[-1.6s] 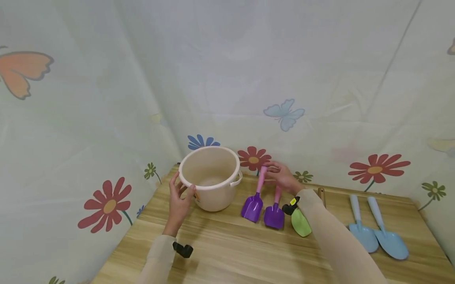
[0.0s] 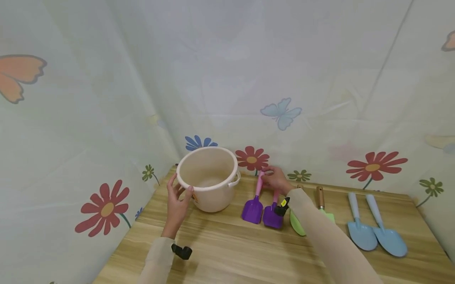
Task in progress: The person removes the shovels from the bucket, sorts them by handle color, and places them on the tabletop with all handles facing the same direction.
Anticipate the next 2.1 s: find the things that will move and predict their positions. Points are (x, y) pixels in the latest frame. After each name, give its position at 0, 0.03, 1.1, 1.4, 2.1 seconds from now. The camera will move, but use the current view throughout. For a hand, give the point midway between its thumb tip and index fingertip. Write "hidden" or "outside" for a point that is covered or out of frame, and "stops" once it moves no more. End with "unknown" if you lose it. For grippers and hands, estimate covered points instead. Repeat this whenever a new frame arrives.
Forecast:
right hand: (257, 173) (257, 174) (259, 174) (260, 174) (279, 178)

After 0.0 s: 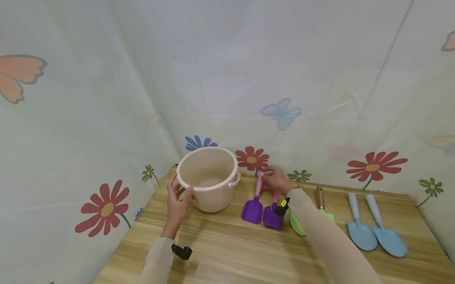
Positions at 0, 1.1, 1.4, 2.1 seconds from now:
right hand: (257, 174) (259, 174) (260, 174) (279, 178)

